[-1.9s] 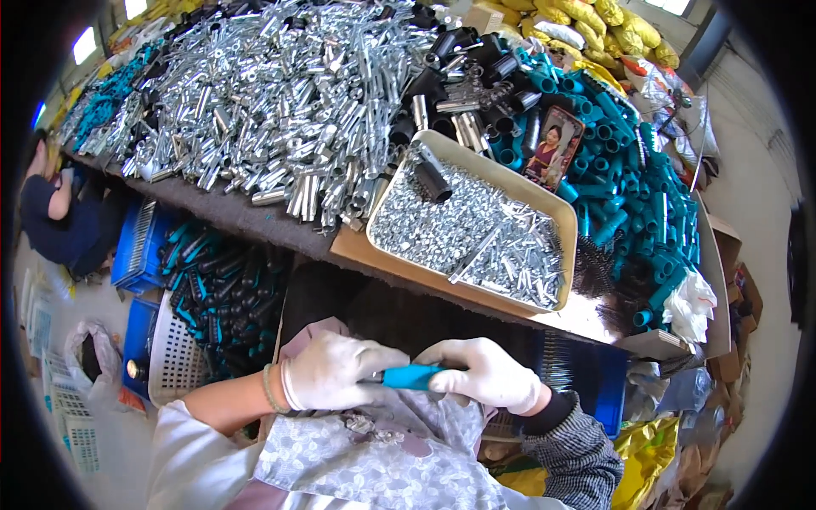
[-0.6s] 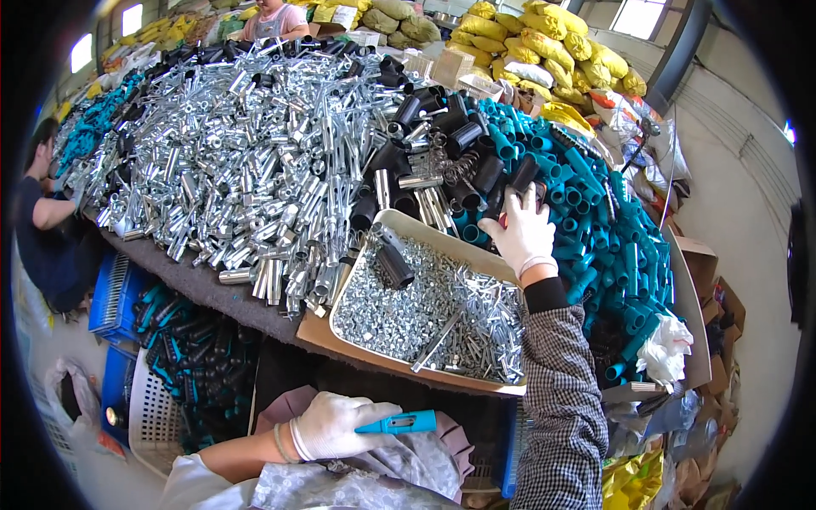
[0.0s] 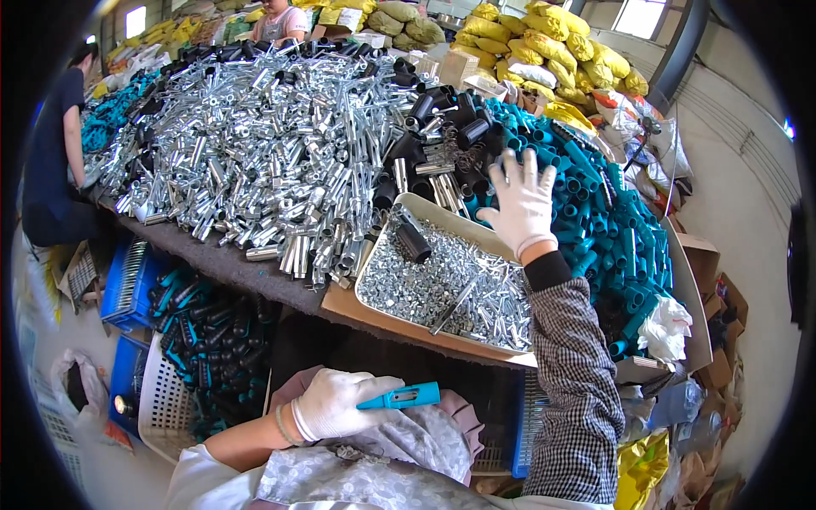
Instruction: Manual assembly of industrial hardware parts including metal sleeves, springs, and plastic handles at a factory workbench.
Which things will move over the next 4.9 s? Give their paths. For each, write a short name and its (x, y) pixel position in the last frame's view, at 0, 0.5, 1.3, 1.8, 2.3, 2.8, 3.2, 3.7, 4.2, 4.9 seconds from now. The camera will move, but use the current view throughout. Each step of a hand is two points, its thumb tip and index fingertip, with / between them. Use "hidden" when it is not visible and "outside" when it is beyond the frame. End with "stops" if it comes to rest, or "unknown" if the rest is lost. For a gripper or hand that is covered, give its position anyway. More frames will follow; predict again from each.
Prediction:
teal plastic tube housing with metal end: (405, 397) (398, 374) (354, 297) (351, 268) (349, 255) (372, 381) (374, 395) (380, 411) (384, 408) (385, 383)
small metal pin: hidden hidden hidden hidden (514, 282) (513, 265) (385, 391) (387, 398) (389, 406) hidden
left hand: (395, 417)/(399, 388) (382, 395)/(386, 361) (340, 316)/(351, 284) (334, 292)/(347, 255) (334, 284)/(345, 245) (357, 399)/(365, 364) (379, 412)/(377, 383) (382, 424)/(379, 398) (373, 420)/(374, 396) (363, 400)/(370, 369)
right hand: (485, 212)/(496, 169) (476, 332)/(480, 309) (491, 318)/(496, 310) (451, 286)/(458, 276) (505, 287)/(510, 283) (509, 269)/(511, 268) (394, 394)/(396, 386) (390, 417)/(403, 405) (385, 423)/(402, 407) (439, 283)/(448, 277)

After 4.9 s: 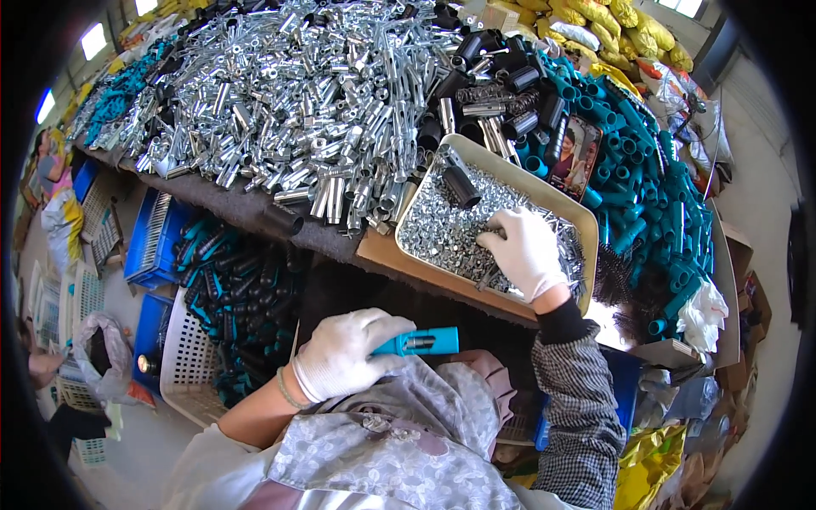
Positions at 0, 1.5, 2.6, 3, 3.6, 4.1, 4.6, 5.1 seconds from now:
teal plastic tube housing with metal end: (421, 342) (429, 329) (396, 292) (336, 293) (270, 295) (265, 294) (267, 296) (255, 299)
small metal fastener: hidden (480, 238) (432, 312) hidden hidden hidden hidden hidden
left hand: (396, 359)/(405, 326) (406, 351)/(412, 304) (382, 321)/(389, 292) (328, 333)/(327, 301) (254, 318)/(283, 295) (257, 321)/(272, 291) (256, 323)/(277, 293) (231, 323)/(271, 300)
right hand: (484, 233)/(493, 228) (468, 254)/(475, 245) (441, 297)/(434, 292) (335, 312)/(349, 308) (257, 305)/(264, 288) (251, 301)/(259, 288) (257, 304)/(265, 292) (258, 296)/(258, 287)

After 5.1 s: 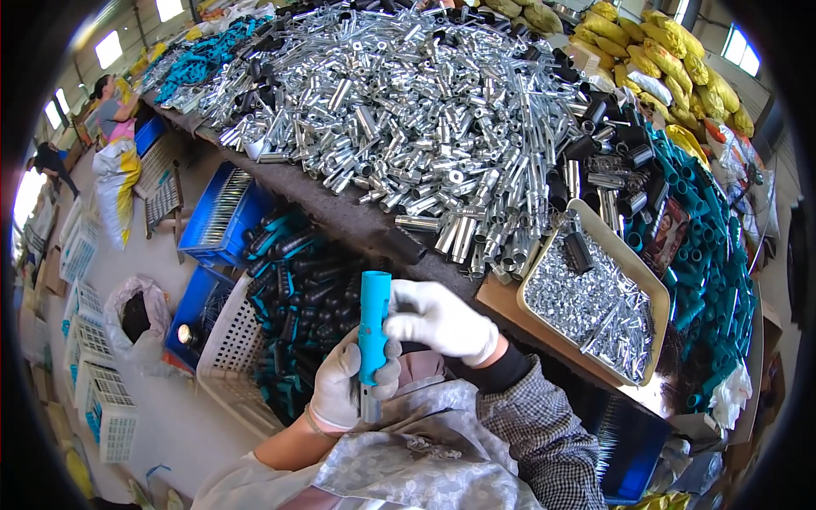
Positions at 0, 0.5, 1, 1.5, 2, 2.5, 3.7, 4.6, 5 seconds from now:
teal plastic tube housing with metal end: (374, 325) (370, 326) (517, 394) (560, 409) (533, 394) (529, 366) (523, 388) (482, 399) (431, 426)
black plastic grip sleeve: (404, 245) (394, 236) (566, 363) (581, 407) (556, 388) (549, 360) (544, 384) (513, 400) (479, 437)
teal pistol-grip handle: hidden hidden hidden hidden hidden hidden (727, 294) (590, 424) (586, 424)
dark coil spring: hidden hidden hidden hidden (656, 299) (596, 364) (583, 380) (550, 409) hidden
left hand: (345, 346)/(386, 327) (352, 340)/(374, 334) (515, 391)/(514, 390) (571, 430)/(588, 401) (554, 414)/(559, 380) (557, 391)/(552, 348) (550, 414)/(546, 364) (498, 427)/(517, 379) (468, 444)/(476, 427)
right hand: (378, 322)/(377, 312) (397, 253)/(413, 215) (577, 377)/(584, 334) (642, 335)/(644, 337) (652, 305)/(658, 310) (612, 365)/(607, 360) (720, 311)/(725, 309) (583, 433)/(573, 406) (547, 457)/(526, 462)

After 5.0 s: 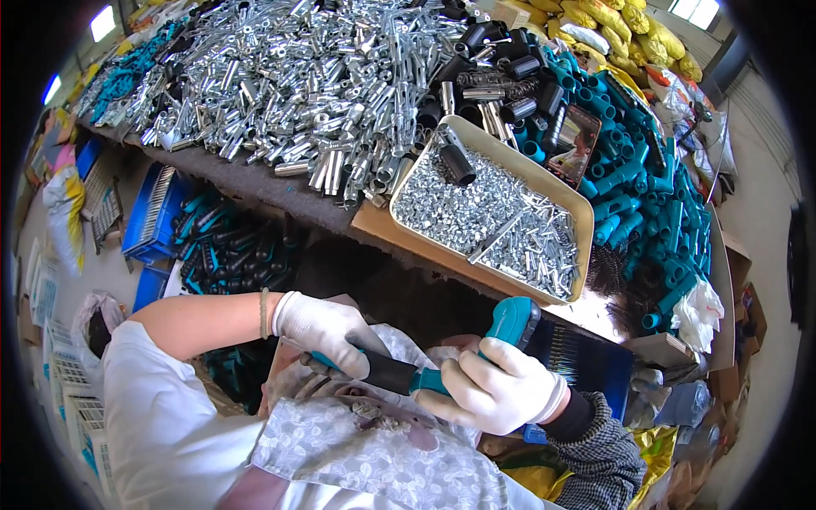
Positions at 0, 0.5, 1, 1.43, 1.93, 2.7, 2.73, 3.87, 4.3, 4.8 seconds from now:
teal plastic tube housing with metal end: (326, 360) (352, 349) (350, 354) (348, 358) (346, 362) (386, 315) (386, 317) (419, 343) stops
black plastic grip sleeve: (385, 372) (386, 349) (347, 316) (336, 336) (369, 360) (398, 355) (399, 357) hidden hidden hidden
teal pistol-grip handle: (495, 344) (466, 347) (407, 303) (406, 344) (428, 354) (410, 388) (412, 388) (477, 355) (483, 351) (496, 357)
left hand: (362, 375)/(381, 362) (355, 363)/(360, 335) (344, 342)/(345, 322) (347, 348)/(350, 325) (337, 360)/(336, 355) (285, 141)/(263, 131) (291, 137)/(266, 128) (362, 314)/(370, 306) (372, 325)/(380, 314) (369, 318)/(375, 303)
right hand: (457, 387)/(425, 391) (533, 321)/(501, 284) (430, 354)/(419, 326) (481, 304)/(446, 290) (434, 302)/(427, 295) (377, 332)/(374, 292) (374, 334)/(374, 288) (393, 351)/(390, 324) (400, 350)/(401, 324) (398, 351)/(401, 324)

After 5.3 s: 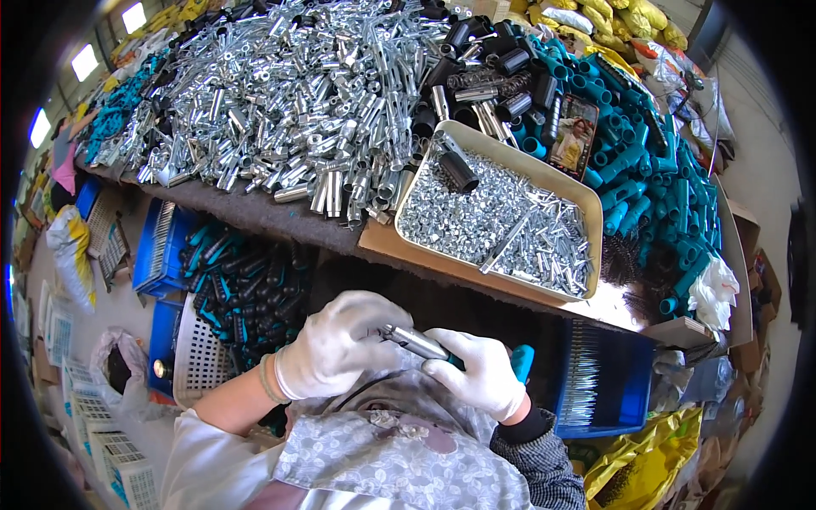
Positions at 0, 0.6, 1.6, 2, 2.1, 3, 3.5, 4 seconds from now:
teal plastic tube housing with metal end: (453, 360) (488, 349) hidden hidden hidden hidden hidden hidden
teal pistol-grip handle: (522, 363) (389, 401) hidden hidden hidden hidden hidden hidden
silver metal nozzle tip: (389, 331) (552, 303) hidden hidden hidden hidden hidden hidden
left hand: (390, 348)/(399, 330) (369, 397)/(396, 376) (416, 357)/(416, 344) (419, 356)/(417, 341) (420, 356)/(417, 341) (430, 351)/(428, 341) (416, 346)/(419, 348) (429, 332)/(427, 329)
right hand: (424, 368)/(426, 336) (574, 320)/(539, 299) (337, 279)/(332, 284) (308, 317)/(306, 322) (309, 319)/(307, 324) (423, 309)/(419, 305) (409, 320)/(413, 307) (410, 328)/(411, 327)

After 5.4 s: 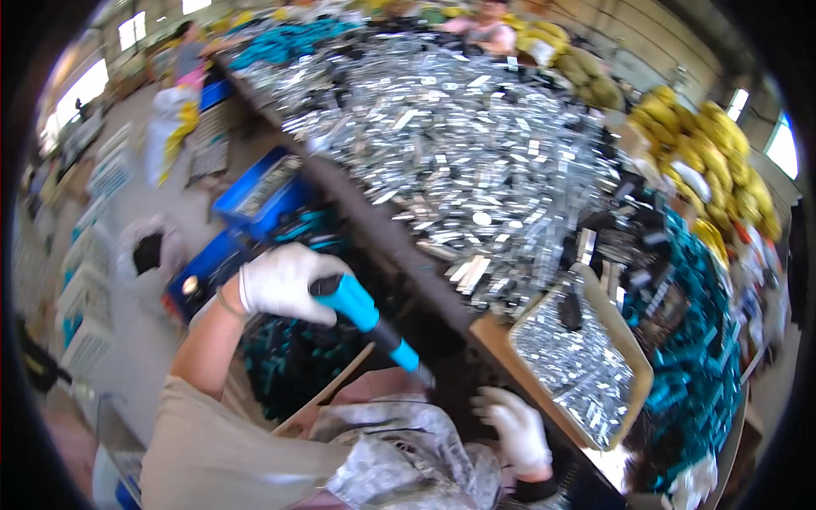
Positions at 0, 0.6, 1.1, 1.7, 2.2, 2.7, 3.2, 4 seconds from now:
teal pistol-grip handle: (339, 293) (226, 286) hidden hidden hidden hidden hidden hidden
silver metal sleeve: hidden hidden hidden (429, 388) (482, 348) (473, 369) (460, 401) hidden
long thin metal rod: hidden hidden hidden hidden hidden (552, 185) (471, 342) hidden
left hand: (329, 322)/(344, 286) (220, 291)/(215, 279) (264, 347)/(263, 340) (435, 263)/(449, 249) (492, 327)/(505, 314) (550, 231)/(546, 212) (469, 372)/(475, 348) (513, 285)/(508, 260)
right hand: (493, 408)/(486, 389) (652, 210)/(659, 175) (577, 299)/(571, 279) (444, 396)/(431, 376) (480, 360)/(466, 342) (469, 382)/(461, 368) (450, 409)/(456, 394) (470, 402)/(456, 394)

